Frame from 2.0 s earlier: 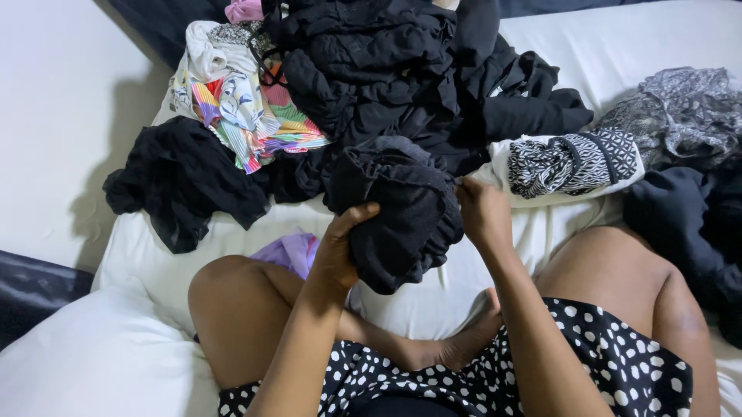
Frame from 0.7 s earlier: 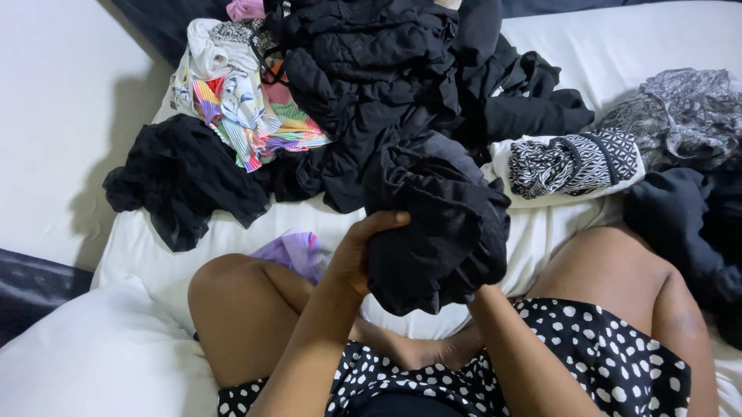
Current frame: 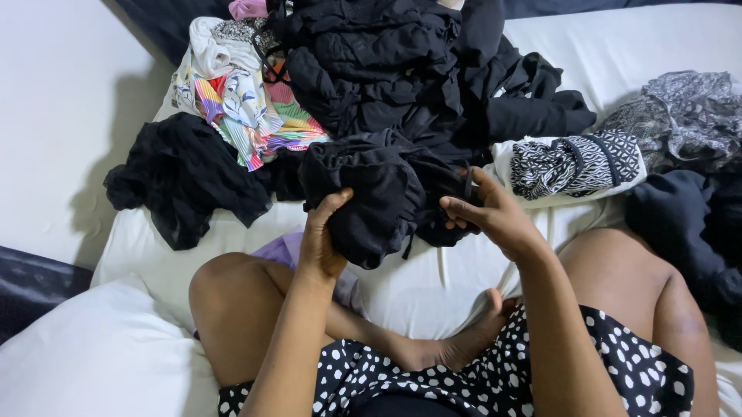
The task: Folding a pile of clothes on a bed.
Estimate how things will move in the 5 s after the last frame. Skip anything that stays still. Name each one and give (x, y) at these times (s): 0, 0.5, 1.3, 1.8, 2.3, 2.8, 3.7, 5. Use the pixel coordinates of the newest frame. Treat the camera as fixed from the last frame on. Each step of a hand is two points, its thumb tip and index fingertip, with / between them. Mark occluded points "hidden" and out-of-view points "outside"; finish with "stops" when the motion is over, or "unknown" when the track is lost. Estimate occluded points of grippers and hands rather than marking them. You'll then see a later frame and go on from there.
bundled black garment: (380, 197) (416, 220) (420, 257) (405, 210) (393, 194) (402, 195) (435, 211) (432, 240)
left hand: (342, 196)/(350, 180) (398, 222)/(399, 207) (413, 236)/(410, 215) (389, 203)/(395, 194) (381, 204)/(383, 193) (382, 207)/(376, 195) (387, 202)/(411, 205) (455, 282)/(438, 192)
right hand: (444, 201)/(447, 180) (445, 183)/(446, 161) (390, 200)/(390, 158) (431, 201)/(477, 161) (425, 192)/(452, 174) (448, 194)/(437, 185) (491, 197)/(472, 201) (427, 221)/(424, 186)

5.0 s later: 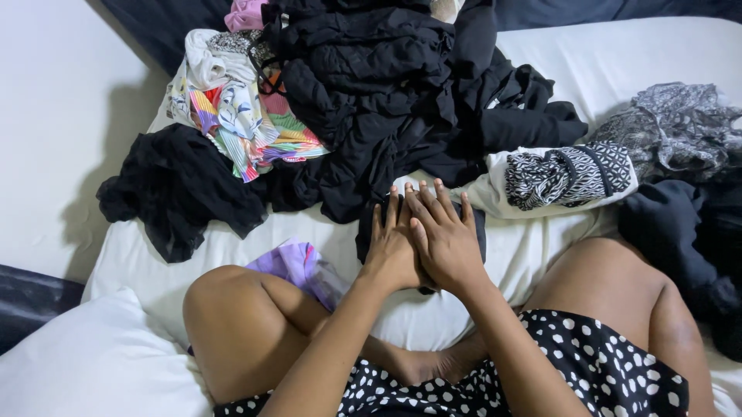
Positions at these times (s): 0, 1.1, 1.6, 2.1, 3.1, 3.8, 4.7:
left hand: (442, 282)/(425, 193) (431, 251)/(415, 196) (427, 271)/(413, 202) (430, 269)/(411, 204) (431, 259)/(406, 197) (428, 253)/(405, 200) (435, 261)/(401, 204)

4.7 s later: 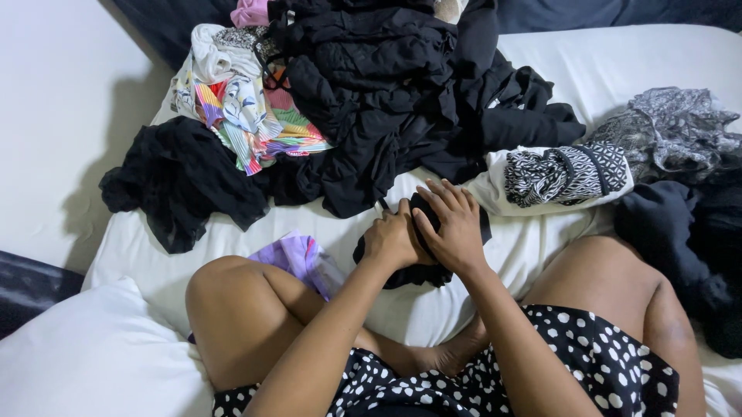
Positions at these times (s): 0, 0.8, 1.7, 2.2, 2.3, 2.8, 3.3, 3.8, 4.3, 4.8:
black-and-white patterned garment: (565, 175) (565, 175) (565, 175) (561, 175) (552, 177) (440, 199) (433, 203) (437, 201) (442, 201) (443, 204)
left hand: (435, 258)/(403, 203) (438, 257)/(403, 203) (435, 261)/(429, 189) (436, 262)/(429, 189) (436, 262)/(429, 188) (444, 240)/(436, 197) (406, 234)/(388, 191) (407, 262)/(398, 180) (429, 254)/(415, 189) (428, 240)/(437, 187)
right hand: (416, 213)/(420, 187) (419, 211)/(422, 185) (520, 210)/(529, 150) (537, 186)/(533, 152) (532, 187)/(529, 148) (422, 217)/(416, 178) (409, 228)/(405, 191) (416, 228)/(420, 182) (430, 226)/(432, 182) (458, 205)/(454, 176)

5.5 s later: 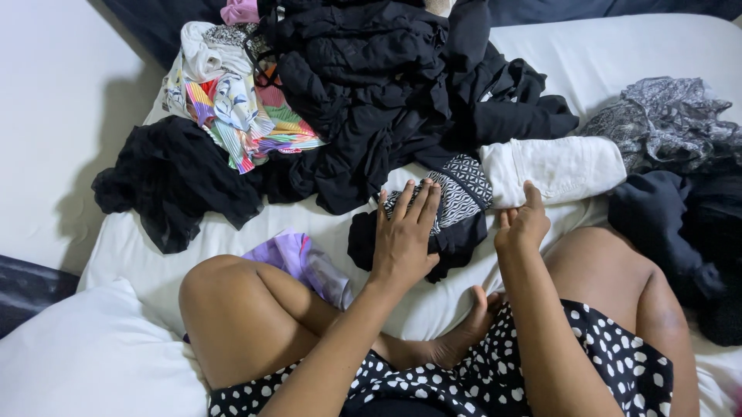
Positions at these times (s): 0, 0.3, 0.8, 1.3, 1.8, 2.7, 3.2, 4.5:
black-and-white patterned garment: (441, 197) (441, 196) (442, 193) (440, 197) (388, 205) hidden hidden hidden
folded white denim garment: (552, 171) (552, 168) (554, 161) (587, 127) (508, 150) (439, 182) stops
left hand: (434, 252)/(436, 184) (435, 253)/(436, 185) (436, 254)/(436, 186) (429, 253)/(433, 189) (435, 256)/(434, 199) (420, 245)/(416, 247) (409, 255)/(404, 248) (458, 221)/(444, 156)
right hand: (530, 184)/(526, 188) (530, 177)/(517, 183) (526, 172)/(522, 177) (531, 165)/(535, 159) (477, 184)/(470, 177) (421, 211)/(419, 215) (429, 211)/(425, 220) (430, 242)/(427, 242)

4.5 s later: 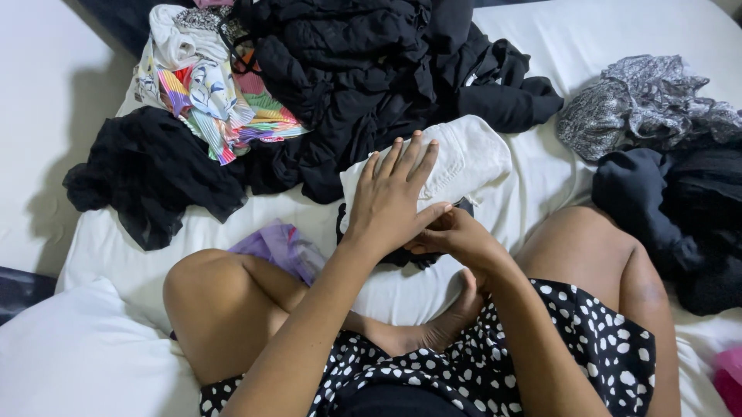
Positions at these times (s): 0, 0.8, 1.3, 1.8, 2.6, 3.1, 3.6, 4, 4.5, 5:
folded white denim garment: (431, 174) (426, 185) (425, 192) (420, 196) (421, 189) (435, 180) (408, 125) stops
left hand: (446, 208)/(432, 142) (420, 244)/(417, 161) (425, 228)/(410, 158) (416, 225)/(404, 167) (430, 234)/(410, 163) (433, 227)/(434, 148) (479, 196)/(492, 109) (475, 152)/(484, 98) (463, 134)/(477, 99) (481, 120)/(494, 91)
right hand: (418, 230)/(415, 230) (422, 171)/(422, 146) (424, 185)/(424, 156) (416, 191)/(418, 161) (418, 189)/(422, 157) (441, 180)/(446, 143) (500, 134)/(517, 97) (482, 127)/(506, 86) (492, 121)/(491, 91) (495, 125)/(503, 95)

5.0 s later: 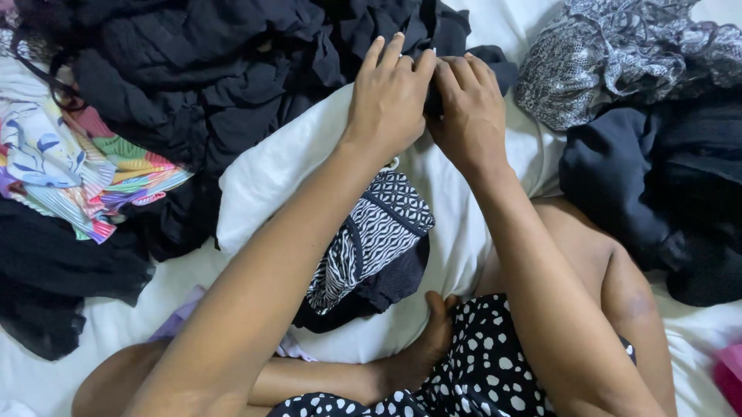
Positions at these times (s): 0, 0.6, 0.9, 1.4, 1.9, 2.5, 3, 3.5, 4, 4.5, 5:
bundled black garment: (377, 287) (377, 287) (377, 287) (377, 287) (377, 287) (338, 299) (324, 309) (312, 306) (306, 300) (314, 277) (355, 237)
black-and-white patterned garment: (369, 239) (369, 239) (369, 239) (369, 239) (369, 239) (365, 248) (369, 261) (375, 262) (373, 253) (379, 220) (432, 193)
folded white denim garment: (299, 160) (299, 160) (299, 160) (299, 160) (323, 140) (331, 145) (340, 155) (345, 163) (328, 153) (330, 124) (388, 62)
rolled black garment: (446, 83) (368, 146) (306, 189) (331, 210) (352, 193) (357, 204) (360, 214) (365, 220) (357, 208) (358, 177) (417, 130)
left hand: (413, 95)/(423, 51) (333, 173)/(319, 127) (283, 199)/(252, 164) (264, 178)/(233, 160) (351, 172)/(294, 142) (358, 190)/(294, 148) (358, 207)/(320, 154) (363, 219)/(344, 158) (349, 206)/(331, 155) (354, 173)/(326, 131) (421, 129)/(347, 76)
right hand: (431, 104)/(433, 61) (371, 174)/(349, 104) (313, 215)/(298, 141) (292, 213)/(301, 184) (391, 205)/(443, 178) (399, 235)/(370, 228) (390, 249)/(352, 247) (386, 246)/(361, 230) (402, 227)/(357, 207) (389, 178)/(345, 173) (454, 141)/(409, 127)

